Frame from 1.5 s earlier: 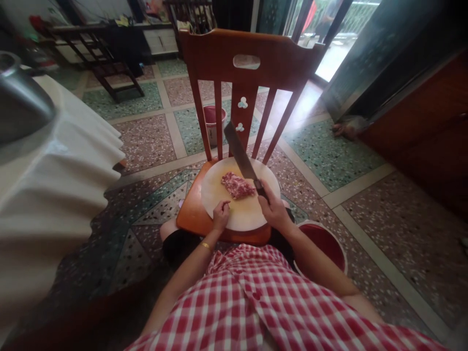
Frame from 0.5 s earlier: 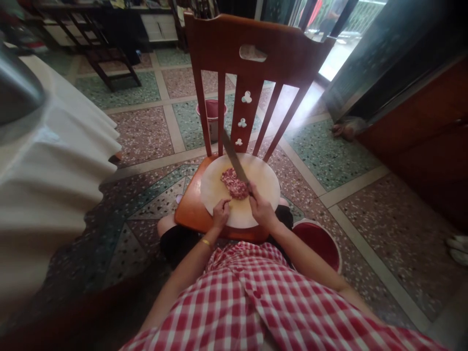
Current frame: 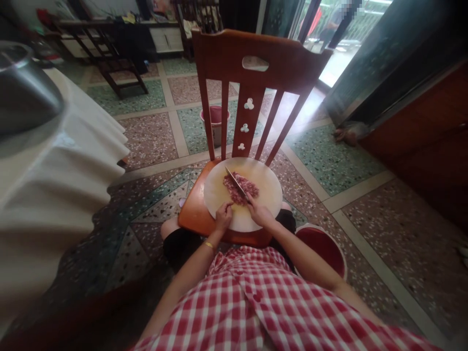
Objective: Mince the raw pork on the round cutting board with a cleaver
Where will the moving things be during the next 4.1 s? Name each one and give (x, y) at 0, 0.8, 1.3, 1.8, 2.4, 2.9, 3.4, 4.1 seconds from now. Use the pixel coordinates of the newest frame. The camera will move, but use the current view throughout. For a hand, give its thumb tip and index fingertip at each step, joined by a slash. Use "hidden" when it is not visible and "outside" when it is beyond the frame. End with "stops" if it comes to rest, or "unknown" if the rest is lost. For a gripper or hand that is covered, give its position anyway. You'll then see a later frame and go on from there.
steel cleaver with dark handle: (238, 187) (236, 189) (237, 175) (238, 171) (238, 189) (238, 177) (256, 180) (247, 175)
right hand: (250, 203)/(249, 189) (248, 205)/(246, 192) (252, 200)/(250, 186) (254, 204)/(252, 188) (251, 206)/(249, 194) (254, 201)/(252, 187) (272, 206)/(270, 195) (258, 198)/(257, 188)

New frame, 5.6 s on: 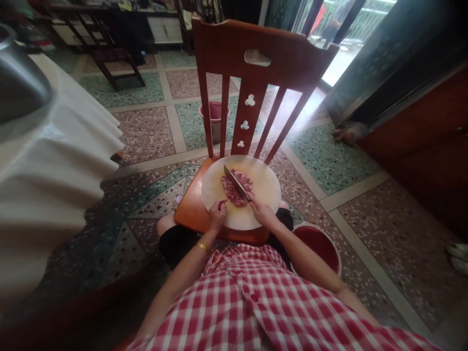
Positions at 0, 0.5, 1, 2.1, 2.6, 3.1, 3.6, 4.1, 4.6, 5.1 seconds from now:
steel cleaver with dark handle: (237, 184) (235, 171) (238, 167) (238, 164) (234, 189) (236, 185) (248, 177) (253, 174) (248, 191) (241, 180)
right hand: (251, 202)/(248, 190) (252, 197)/(249, 183) (254, 198)/(253, 184) (255, 198)/(251, 184) (248, 205)/(245, 194) (251, 204)/(248, 194) (266, 196)/(260, 194) (265, 181)/(261, 185) (271, 203)/(267, 195) (256, 200)/(254, 187)

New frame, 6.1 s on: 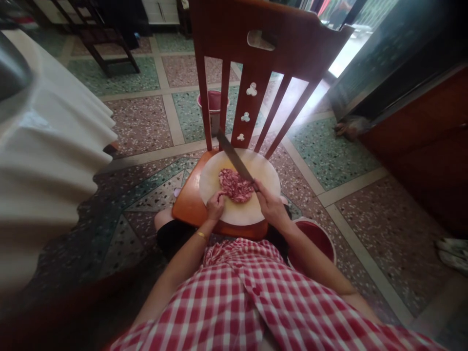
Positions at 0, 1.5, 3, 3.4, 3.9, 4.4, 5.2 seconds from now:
steel cleaver with dark handle: (237, 162) (241, 172) (248, 178) (257, 170) (260, 187) (245, 171) (235, 178)
right hand: (256, 197)/(254, 181) (259, 199)/(257, 185) (264, 200)/(261, 188) (273, 197)/(269, 187) (269, 204)/(267, 199) (262, 193)/(259, 181) (251, 195)/(247, 184)

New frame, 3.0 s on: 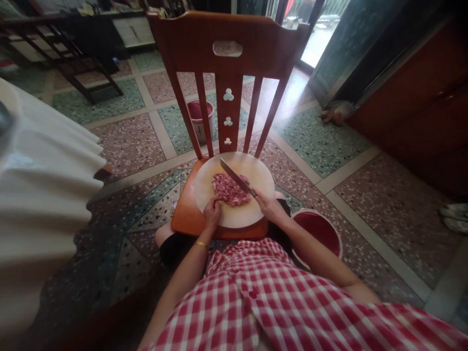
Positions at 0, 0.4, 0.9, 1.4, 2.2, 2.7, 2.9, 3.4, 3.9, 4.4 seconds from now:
steel cleaver with dark handle: (238, 179) (245, 170) (253, 186) (233, 173) (225, 182) (223, 180) (221, 172) (226, 186) (221, 186) (234, 213)
left hand: (216, 202)/(219, 199) (216, 202)/(220, 199) (216, 202)/(220, 199) (216, 203)/(220, 199) (215, 203)/(219, 199) (215, 203)/(219, 199) (216, 203)/(219, 200) (216, 202)/(219, 200) (222, 205)/(222, 198) (217, 230)/(229, 219)
right hand: (256, 199)/(252, 187) (264, 195)/(260, 185) (263, 201)/(261, 196) (252, 192)/(248, 181) (243, 196)/(238, 185) (242, 198)/(237, 187) (241, 196)/(238, 183) (242, 203)/(239, 192) (236, 223)/(232, 210) (271, 222)/(266, 217)

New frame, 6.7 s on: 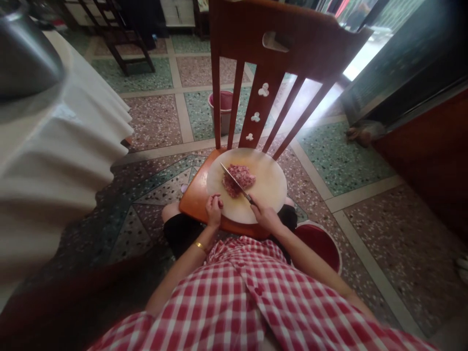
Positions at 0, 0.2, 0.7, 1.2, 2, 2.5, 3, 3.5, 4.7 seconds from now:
steel cleaver with dark handle: (238, 184) (230, 188) (238, 180) (268, 172) (238, 158) (235, 183) (234, 178) (230, 169) (231, 185)
left hand: (217, 196)/(219, 196) (201, 193)/(204, 193) (194, 182)/(196, 185) (229, 162)/(230, 165) (228, 199)/(230, 201) (231, 203)/(234, 205) stops
right hand: (252, 208)/(249, 194) (257, 220)/(251, 207) (253, 201)/(250, 190) (281, 200)/(279, 190) (253, 196)/(251, 180) (250, 201)/(247, 188) (250, 201)/(247, 187) (249, 203)/(246, 189) (249, 204)/(245, 193)

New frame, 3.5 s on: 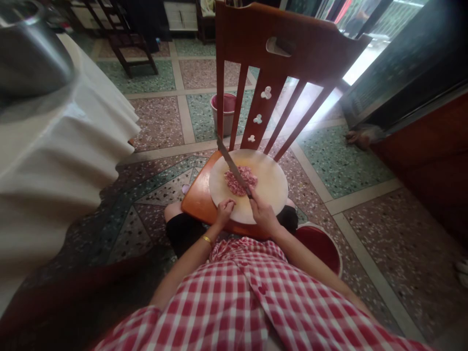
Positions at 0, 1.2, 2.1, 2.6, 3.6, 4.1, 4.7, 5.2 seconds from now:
steel cleaver with dark handle: (234, 170) (235, 186) (240, 179) (249, 159) (243, 183) (245, 181) (247, 178) (249, 172)
right hand: (252, 204)/(249, 190) (252, 205)/(248, 193) (258, 202)/(254, 191) (265, 195)/(263, 181) (260, 202)/(257, 191) unknown

